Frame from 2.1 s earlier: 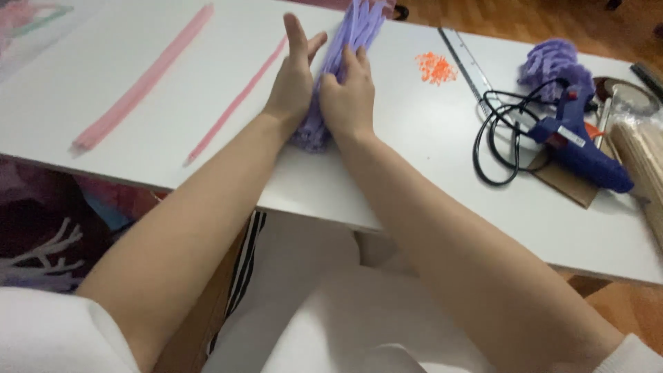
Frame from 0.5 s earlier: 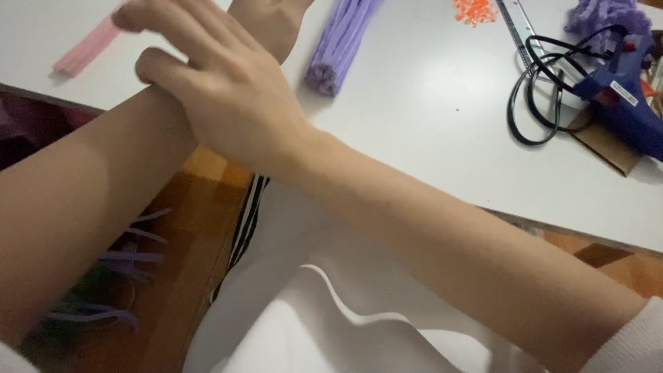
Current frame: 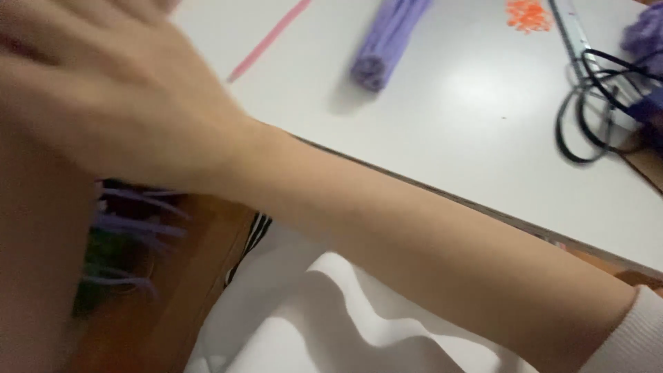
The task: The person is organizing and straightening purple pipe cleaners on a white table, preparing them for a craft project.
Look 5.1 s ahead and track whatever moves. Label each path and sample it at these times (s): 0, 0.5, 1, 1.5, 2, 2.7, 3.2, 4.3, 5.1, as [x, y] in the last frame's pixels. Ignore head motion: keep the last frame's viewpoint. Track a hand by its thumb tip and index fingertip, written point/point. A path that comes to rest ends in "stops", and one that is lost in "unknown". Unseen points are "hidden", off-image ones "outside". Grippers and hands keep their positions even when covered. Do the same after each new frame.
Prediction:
single purple pipe cleaner: hidden hidden [41, 188] [41, 188] outside outside outside outside outside
right hand: [39, 60]/outside [102, 182]/[17, 178] [181, 191]/[160, 185] [219, 198]/[210, 197] [173, 191]/[151, 189] outside outside outside/[545, 16] outside/[557, 21]

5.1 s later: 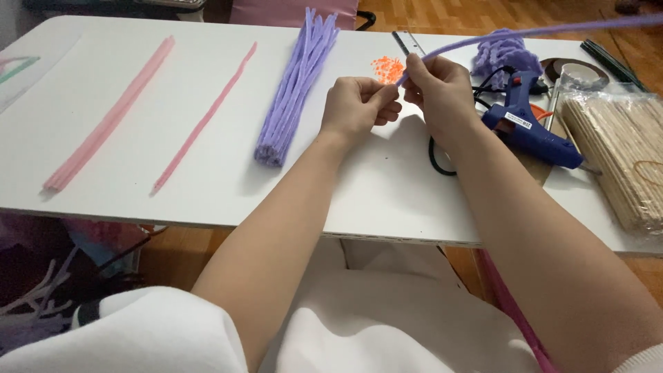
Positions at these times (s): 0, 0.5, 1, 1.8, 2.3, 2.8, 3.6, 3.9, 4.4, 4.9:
single purple pipe cleaner: [513, 34] [476, 35] [450, 36] [442, 34] [432, 47] [421, 50] [409, 49] [411, 48] [403, 48] [406, 61]
right hand: [409, 56]/[411, 77] [410, 58]/[416, 79] [404, 65]/[415, 86] [410, 56]/[417, 81] [414, 53]/[412, 75] [404, 64]/[410, 84] [400, 64]/[395, 81] [400, 65]/[388, 81] [394, 63]/[385, 78] [395, 64]/[392, 81]

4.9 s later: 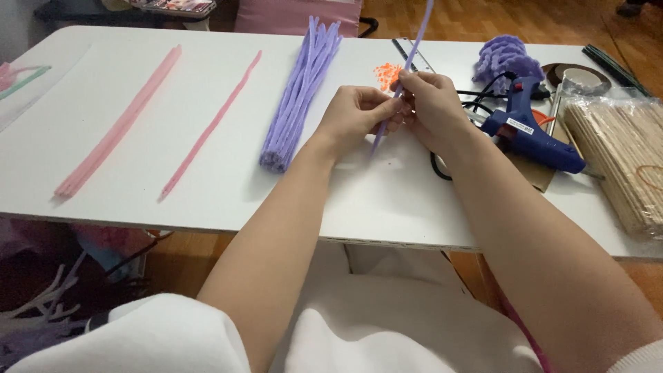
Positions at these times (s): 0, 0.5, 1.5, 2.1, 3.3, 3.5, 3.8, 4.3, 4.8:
single purple pipe cleaner: [406, 68] [405, 64] [403, 75] [401, 78] [394, 88] [395, 91] [391, 98] [386, 107] [388, 112]
left hand: [406, 102]/[400, 106] [396, 94]/[395, 102] [397, 91]/[400, 107] [402, 87]/[399, 104] [405, 86]/[406, 106] [405, 92]/[410, 109] [405, 89]/[413, 105] [399, 83]/[407, 100] [409, 86]/[404, 104]

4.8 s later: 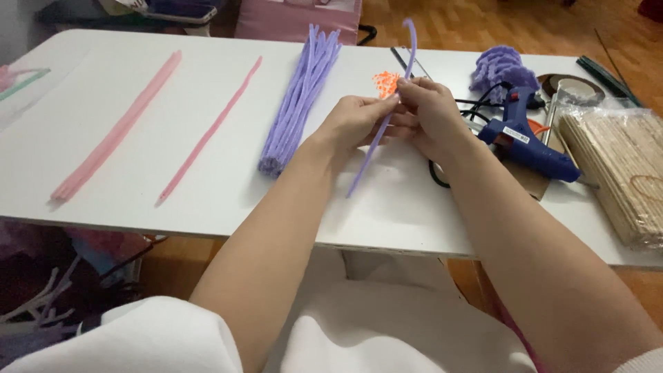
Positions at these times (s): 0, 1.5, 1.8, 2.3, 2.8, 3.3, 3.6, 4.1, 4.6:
single purple pipe cleaner: [386, 118] [381, 133] [379, 132] [387, 141] [383, 144] [371, 148] [370, 151] [374, 152] [362, 154]

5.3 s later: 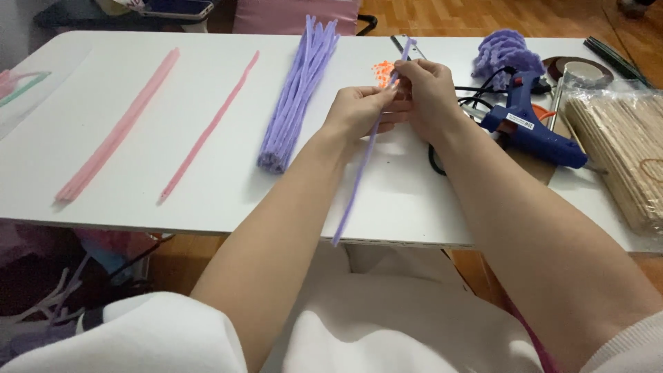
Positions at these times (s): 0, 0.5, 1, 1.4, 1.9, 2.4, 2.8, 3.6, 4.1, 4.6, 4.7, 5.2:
single purple pipe cleaner: [370, 147] [368, 153] [371, 159] [370, 168] [372, 171] [361, 173] [355, 174] [353, 170] [353, 170] [365, 188] [369, 192] [376, 196]
right hand: [395, 68]/[405, 83] [393, 64]/[397, 80] [395, 69]/[400, 85] [386, 68]/[392, 83] [385, 63]/[390, 85] [387, 68]/[392, 80] [388, 72]/[393, 82] [391, 59]/[388, 80] [400, 54]/[390, 71] [386, 67]/[389, 81] [385, 67]/[392, 81] [394, 55]/[384, 72]

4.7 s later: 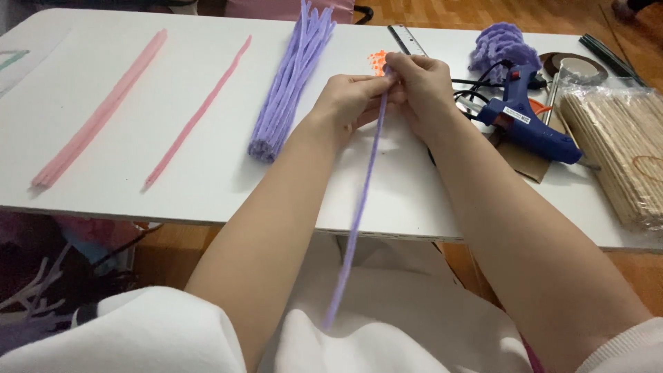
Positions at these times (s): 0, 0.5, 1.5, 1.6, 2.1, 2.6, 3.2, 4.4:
single purple pipe cleaner: [366, 186] [373, 191] [378, 199] [378, 199] [380, 196] [380, 196] [387, 198] [364, 193]
left hand: [396, 80]/[401, 84] [392, 81]/[403, 86] [397, 83]/[403, 89] [402, 84]/[405, 91] [399, 84]/[404, 93] [396, 78]/[400, 90] [400, 76]/[406, 94] [404, 87]/[408, 101]
right hand: [385, 59]/[392, 74] [395, 47]/[384, 64] [391, 56]/[401, 69] [393, 58]/[404, 70] [400, 52]/[399, 67] [402, 49]/[395, 67] [391, 58]/[400, 73] [396, 61]/[408, 71]

